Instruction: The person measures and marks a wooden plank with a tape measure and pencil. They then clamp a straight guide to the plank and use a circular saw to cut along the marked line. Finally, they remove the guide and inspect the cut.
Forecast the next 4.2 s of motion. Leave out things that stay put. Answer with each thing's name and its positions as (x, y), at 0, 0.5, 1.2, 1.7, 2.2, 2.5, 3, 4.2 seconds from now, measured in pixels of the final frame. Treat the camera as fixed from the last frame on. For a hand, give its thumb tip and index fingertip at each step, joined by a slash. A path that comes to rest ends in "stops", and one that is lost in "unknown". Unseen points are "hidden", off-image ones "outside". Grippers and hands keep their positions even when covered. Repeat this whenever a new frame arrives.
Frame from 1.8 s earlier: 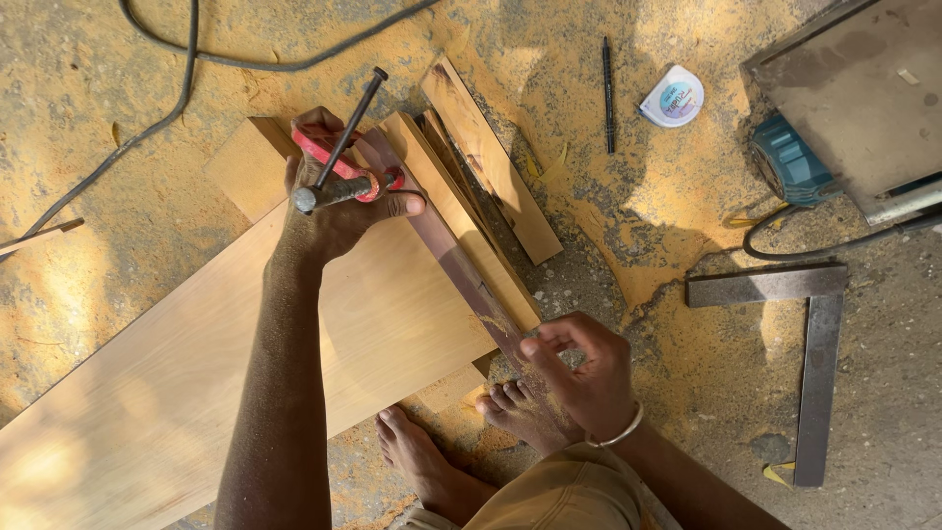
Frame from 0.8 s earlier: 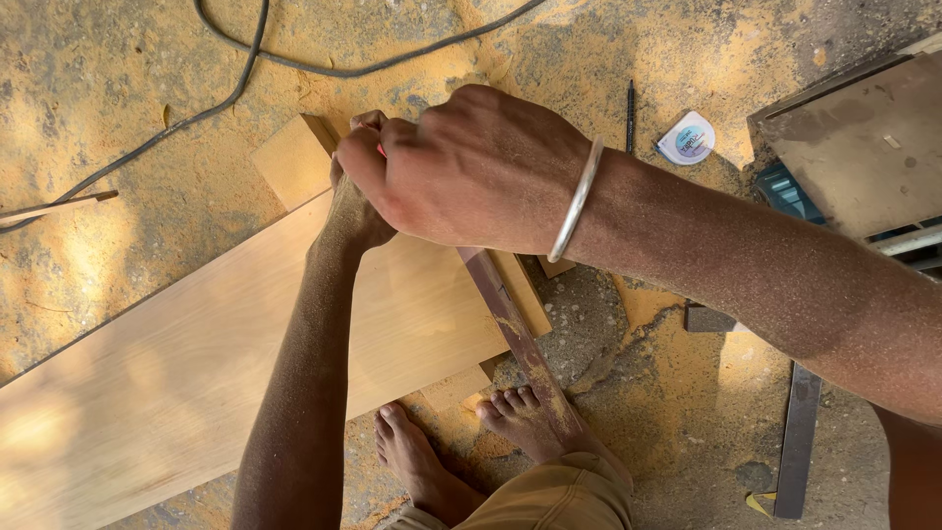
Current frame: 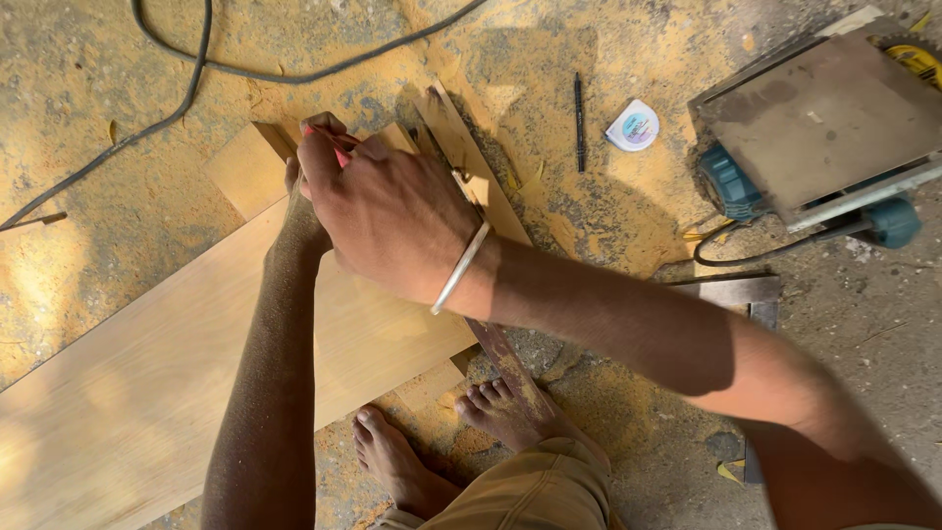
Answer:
red C-clamp: (333, 147) (349, 170) stops
teal circular saw: (817, 135) (817, 135) (875, 130) (782, 167) (631, 428) (579, 447) (581, 437) (626, 354)
left hand: (366, 166)/(350, 140) (482, 317)/(382, 221) (521, 360)/(461, 274) (519, 347)/(454, 255) (547, 339)/(466, 251) (556, 330)/(470, 244) (497, 351)/(426, 311) (461, 387)/(446, 378)
right hand: (320, 182)/(329, 158) (597, 246)/(596, 241) outside/(877, 167) (844, 207)/(847, 180) (712, 414)/(718, 396) (676, 434)/(688, 409) (680, 433)/(698, 414) (720, 375)/(775, 342)

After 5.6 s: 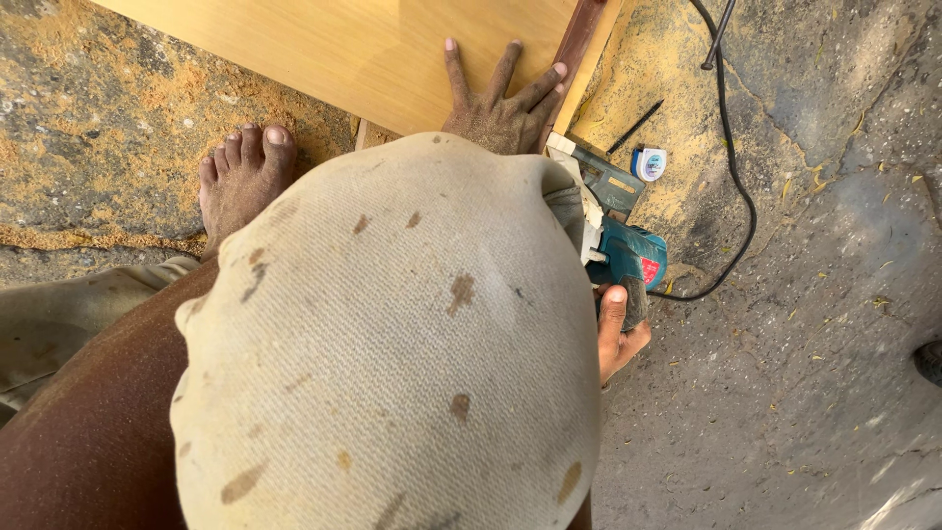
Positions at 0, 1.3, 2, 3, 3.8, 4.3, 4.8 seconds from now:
teal circular saw: (615, 236) (616, 157) (649, 161) (593, 280) (628, 292) stops
left hand: (295, 161)/(272, 126) (267, 158)/(257, 128) (466, 201)/(514, 77) (430, 113)/(447, 123) (474, 140)/(464, 75) outside unknown
right hand: (607, 293)/(610, 303) (662, 190)/(640, 197) (700, 177)/(679, 185) (586, 325)/(584, 320) (557, 289)/(545, 288) (534, 153)/(560, 149) outside

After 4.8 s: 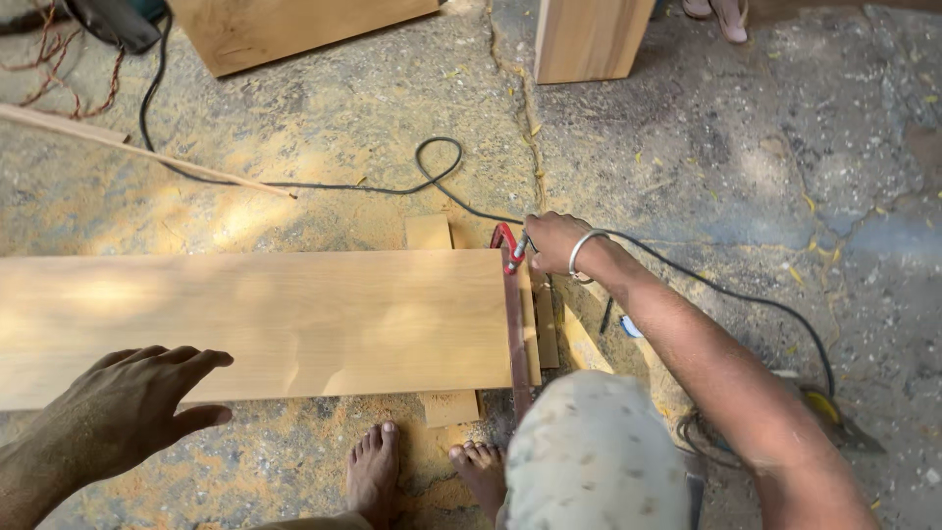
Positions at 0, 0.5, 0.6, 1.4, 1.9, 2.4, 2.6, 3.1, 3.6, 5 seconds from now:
red C-clamp: (506, 244) (492, 188) (489, 186) (490, 194) (496, 190) (501, 201) (503, 203) (526, 207) (617, 194) (592, 212)
dark reddish-brown straight guide strip: (517, 336) (517, 336) (517, 336) (517, 336) (517, 336) (517, 336) (517, 336) (517, 336) (517, 336) (548, 313)
left hand: (227, 420)/(221, 369) (288, 390)/(293, 360) (301, 380)/(306, 353) (307, 373)/(314, 352) (304, 368)/(308, 348) (312, 367)/(312, 349) (318, 375)/(319, 355) (327, 377)/(326, 357) unknown
right hand: (534, 258)/(538, 229) (525, 207)/(504, 184) (525, 209)/(514, 176) (526, 208)/(523, 201) (521, 186)/(542, 173) (518, 216)/(534, 194) (522, 208)/(534, 213) (555, 214)/(564, 208) (630, 202)/(634, 192) (533, 288)/(547, 294)

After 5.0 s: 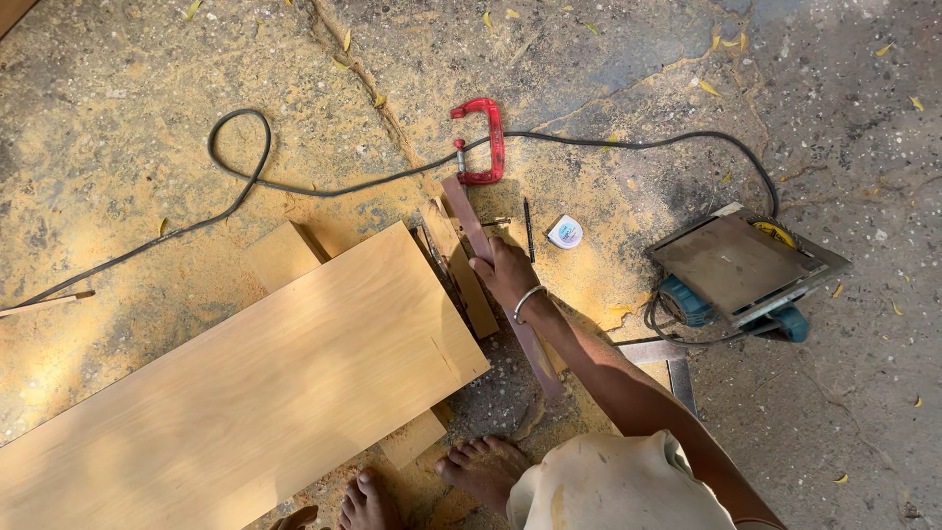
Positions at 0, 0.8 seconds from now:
dark reddish-brown straight guide strip: (503, 289) (540, 212)
right hand: (473, 265)/(491, 258) (527, 209)/(545, 191)

